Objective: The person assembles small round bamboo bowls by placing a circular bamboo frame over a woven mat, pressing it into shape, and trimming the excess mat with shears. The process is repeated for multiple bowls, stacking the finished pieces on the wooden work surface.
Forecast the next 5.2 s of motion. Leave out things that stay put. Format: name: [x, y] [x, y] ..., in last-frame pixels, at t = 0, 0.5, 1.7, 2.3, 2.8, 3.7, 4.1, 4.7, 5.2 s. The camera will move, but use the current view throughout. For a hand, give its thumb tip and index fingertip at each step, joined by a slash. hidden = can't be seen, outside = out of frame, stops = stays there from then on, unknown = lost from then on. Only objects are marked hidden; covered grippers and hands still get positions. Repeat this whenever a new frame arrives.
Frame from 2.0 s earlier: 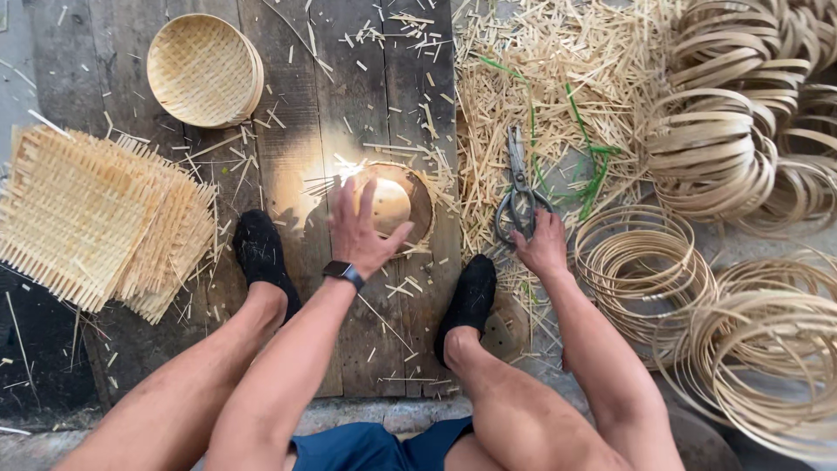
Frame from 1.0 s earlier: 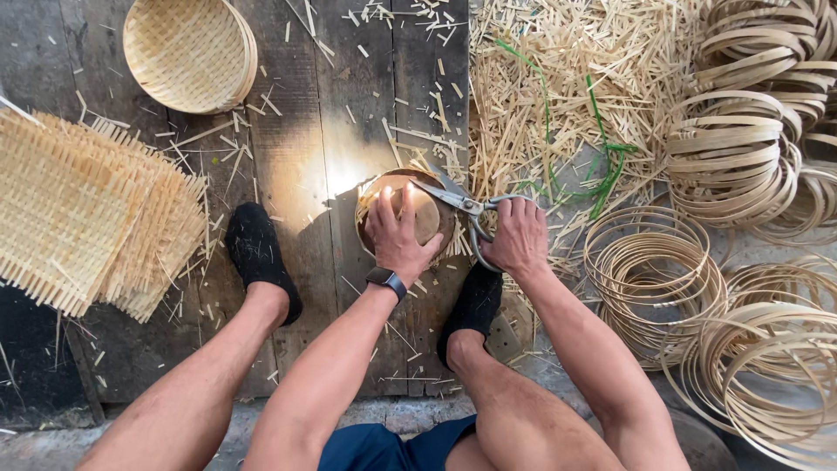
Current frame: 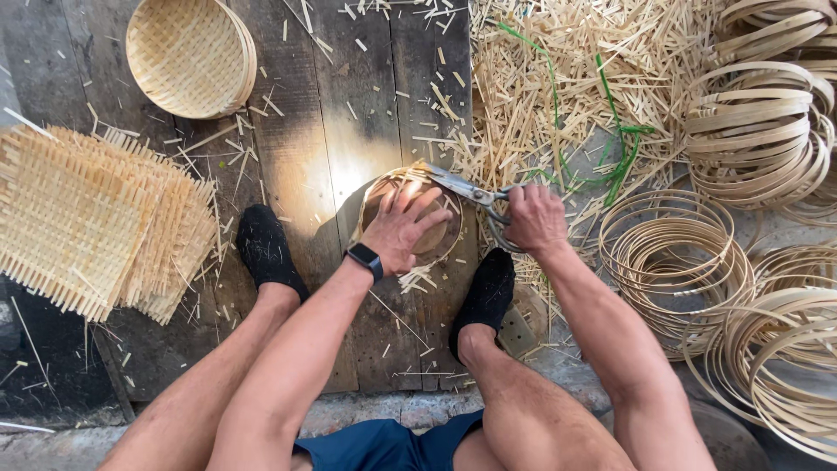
large metal shears: [484, 198] [500, 198] [492, 200] [487, 192] [490, 191] [494, 192] [504, 187] [553, 162] [552, 165]
left hand: [418, 259]/[445, 202] [434, 248]/[428, 183] [441, 245]/[442, 186] [418, 261]/[451, 207] [409, 256]/[457, 218] [441, 242]/[440, 184] [428, 254]/[449, 198] [413, 190]/[387, 174] [421, 177]/[415, 174]
right hand: [517, 204]/[521, 196] [524, 204]/[534, 197] [501, 223]/[528, 201] [517, 201]/[526, 191] [516, 201]/[525, 192] [514, 210]/[533, 190] [518, 203]/[540, 192] [529, 211]/[557, 184] [465, 208]/[470, 209]

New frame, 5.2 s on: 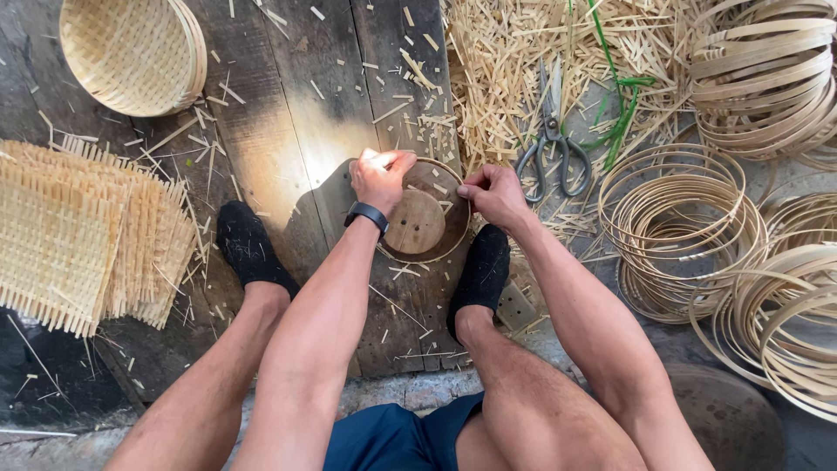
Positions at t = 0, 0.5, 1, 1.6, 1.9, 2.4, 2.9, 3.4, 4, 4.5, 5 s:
round wooden mold: [418, 215] [416, 212] [422, 210] [419, 199] [445, 233] [461, 233] [500, 226] [505, 238] [494, 244] [409, 224] [398, 212]
round woven bamboo bowl: [420, 211] [419, 209] [424, 209] [420, 198] [436, 221] [379, 202] [379, 189] [166, 48] [132, 48] stops
left hand: [412, 160]/[406, 157] [371, 206]/[367, 200] [375, 216]/[374, 210] [399, 236]/[398, 223] [419, 256]/[409, 219] [319, 188]/[344, 192] [335, 247]/[349, 222] [193, 129]/[196, 117] [168, 121]/[166, 100] [363, 209]/[358, 189] [113, 285]/[35, 262]
right hand: [461, 190]/[467, 190] [465, 221]/[472, 221] [471, 220]/[474, 218] [457, 224]/[464, 218] [445, 229]/[463, 202] [483, 240]/[474, 199] [527, 237]/[516, 203] [535, 246]/[524, 217] [524, 253]/[513, 227] [458, 206]/[434, 208] [450, 236]/[442, 248]

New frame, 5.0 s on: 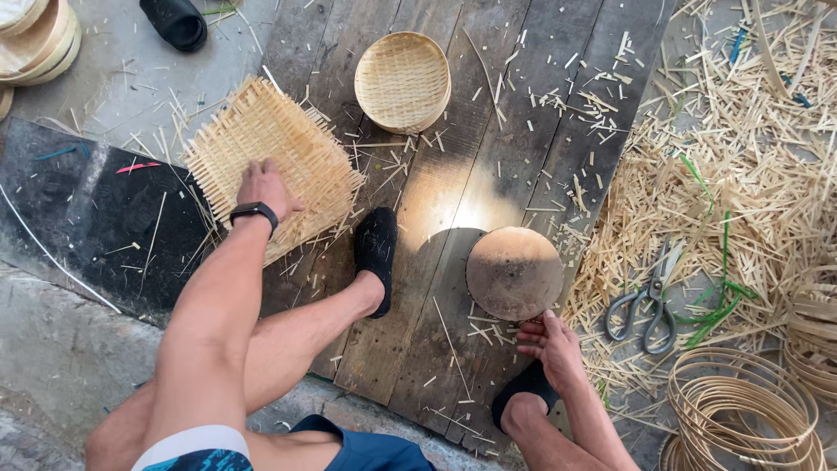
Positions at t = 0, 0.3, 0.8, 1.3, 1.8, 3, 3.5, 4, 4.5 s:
square woven bamboo mat: [264, 160] [264, 157] [267, 153] [245, 140] [487, 237] [532, 263] [532, 259] [540, 265] [536, 264]
thin bamboo ring: hidden hidden hidden hidden hidden [785, 407] [785, 407] [785, 407] [786, 380]
left hand: [301, 205]/[272, 162] [275, 202]/[245, 158] [268, 199]/[232, 176] [187, 155]/[188, 166] [433, 227]/[432, 218] [511, 308]/[509, 310] [508, 309]/[506, 312] [518, 319]/[517, 321] [548, 350]/[548, 345]
right hand: [550, 312]/[533, 319] [546, 316]/[532, 318] [543, 316]/[531, 317] [543, 318]/[532, 317] [594, 292]/[570, 286] [576, 285]/[587, 282] [576, 283]/[591, 280] [742, 380]/[747, 367] [796, 432]/[798, 427]

